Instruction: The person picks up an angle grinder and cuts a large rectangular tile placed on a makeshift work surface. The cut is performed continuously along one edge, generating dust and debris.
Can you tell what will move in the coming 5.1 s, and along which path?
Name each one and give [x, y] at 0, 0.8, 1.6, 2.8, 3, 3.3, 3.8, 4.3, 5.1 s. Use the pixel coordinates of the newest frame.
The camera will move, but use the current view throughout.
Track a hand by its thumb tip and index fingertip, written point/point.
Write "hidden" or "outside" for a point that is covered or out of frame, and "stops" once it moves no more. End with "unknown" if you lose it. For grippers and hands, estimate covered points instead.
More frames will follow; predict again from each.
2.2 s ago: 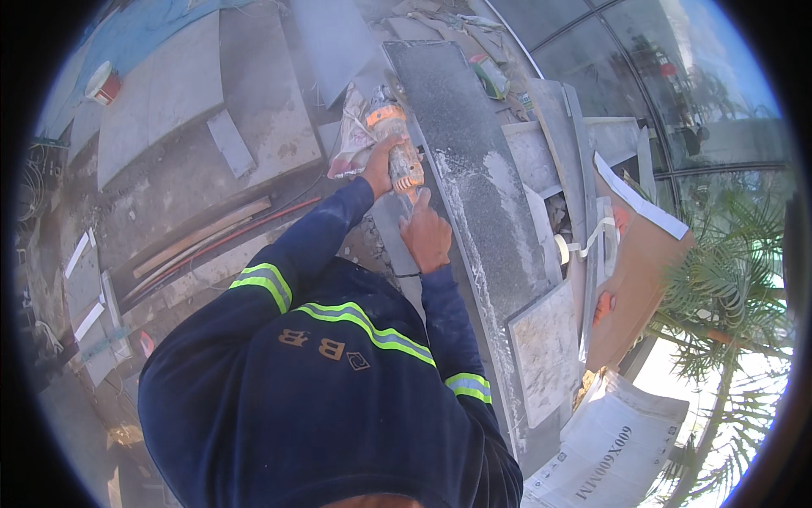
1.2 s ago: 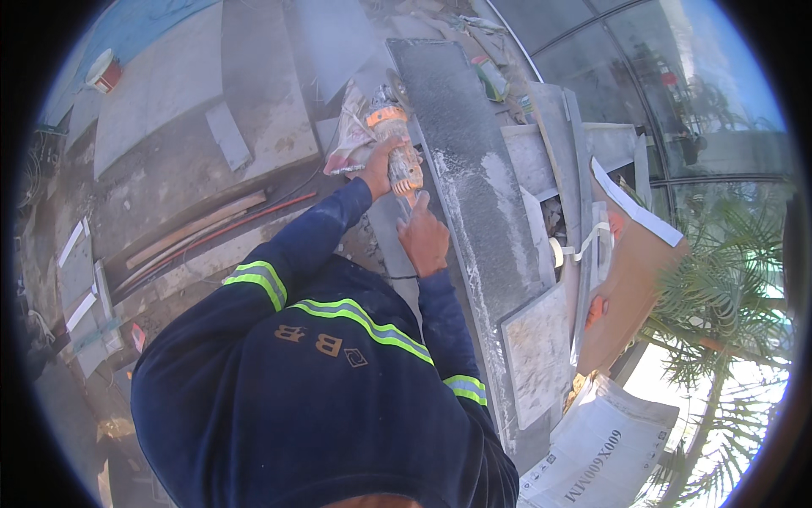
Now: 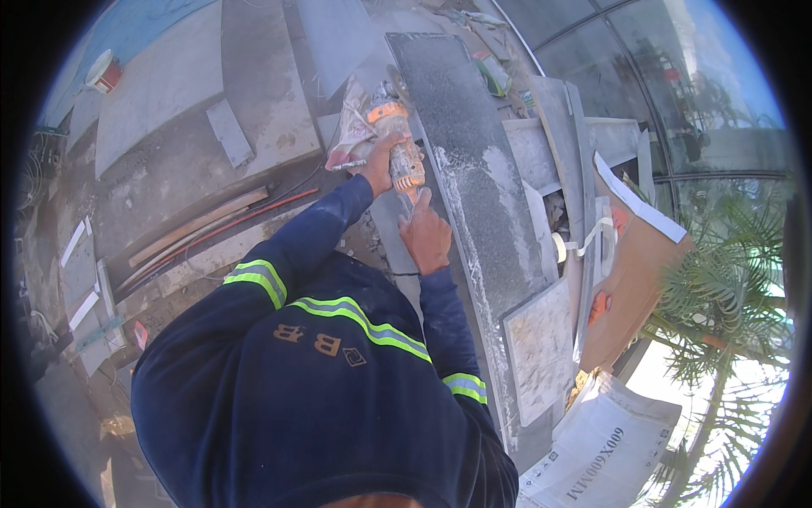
left hand: [405, 135]/[410, 140] [405, 140]/[411, 143] stops
right hand: [403, 220]/[429, 192] [405, 224]/[430, 196] [403, 233]/[430, 203] [405, 229]/[431, 201] [407, 224]/[432, 197] [404, 234]/[432, 206] [405, 229]/[430, 202] [405, 238]/[433, 210] [406, 229]/[432, 203]

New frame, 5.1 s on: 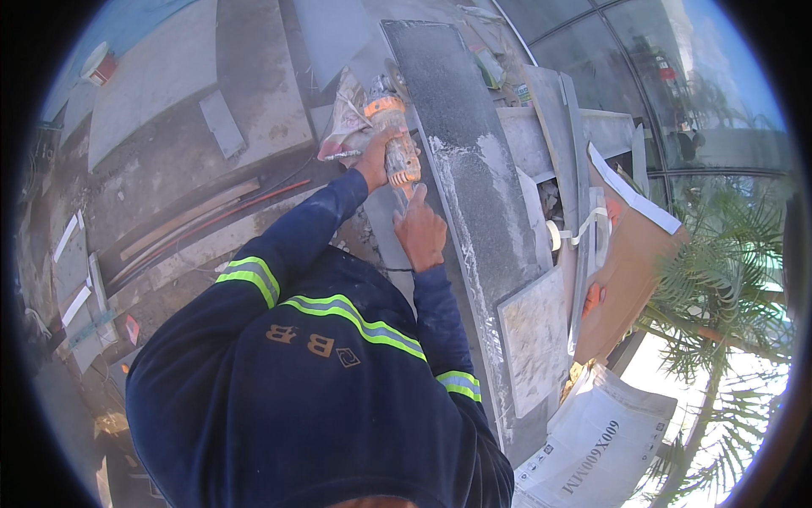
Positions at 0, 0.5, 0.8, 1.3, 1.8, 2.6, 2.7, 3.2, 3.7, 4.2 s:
orange and gray angle grinder: [393, 135] [393, 144] [394, 140] [394, 142] [395, 150] [395, 145] [395, 141] [396, 146] [397, 153] [396, 142]
left hand: [400, 130]/[408, 134] [400, 140]/[406, 142] [401, 136]/[408, 138] [402, 137]/[406, 141] [403, 145]/[406, 149] [403, 141]/[408, 144] [403, 138]/[408, 141] [404, 142]/[409, 145] [404, 149]/[410, 152] [405, 137]/[410, 141]
right hand: [398, 215]/[425, 189] [398, 228]/[424, 201] [398, 220]/[425, 194] [402, 224]/[426, 198] [401, 234]/[427, 205] [400, 228]/[427, 199] [400, 224]/[426, 196] [401, 226]/[430, 199] [403, 236]/[432, 207] [402, 222]/[429, 195]

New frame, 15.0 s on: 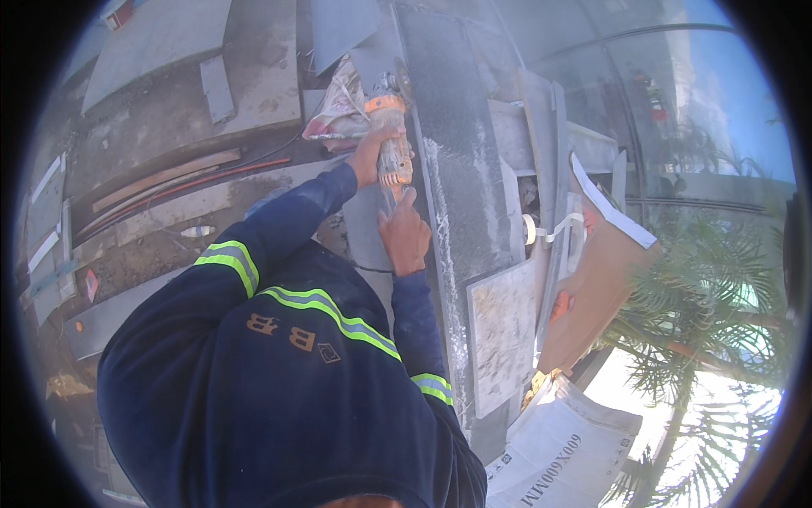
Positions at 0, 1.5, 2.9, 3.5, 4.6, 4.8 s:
orange and gray angle grinder: [390, 135] [389, 144] [391, 138] [390, 150] stops
right hand: [383, 216]/[412, 195] [385, 229]/[415, 205] [386, 219]/[415, 197] [386, 235]/[416, 209] stops

